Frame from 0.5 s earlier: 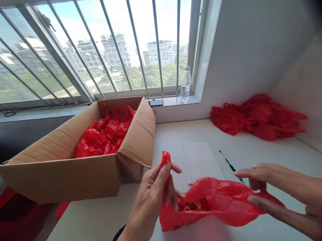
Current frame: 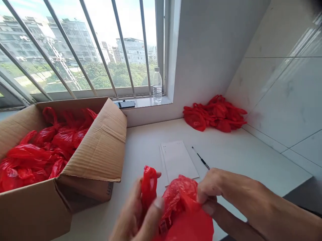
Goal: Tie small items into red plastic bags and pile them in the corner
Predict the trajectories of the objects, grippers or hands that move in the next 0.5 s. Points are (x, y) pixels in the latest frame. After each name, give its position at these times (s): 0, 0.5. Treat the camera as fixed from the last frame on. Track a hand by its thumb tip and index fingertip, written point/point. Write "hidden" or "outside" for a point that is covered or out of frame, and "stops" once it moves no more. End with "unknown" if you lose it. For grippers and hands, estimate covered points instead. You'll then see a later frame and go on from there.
red plastic bag with small packets: (179, 211) (174, 218)
right hand: (203, 205)/(200, 213) (184, 199)/(181, 200)

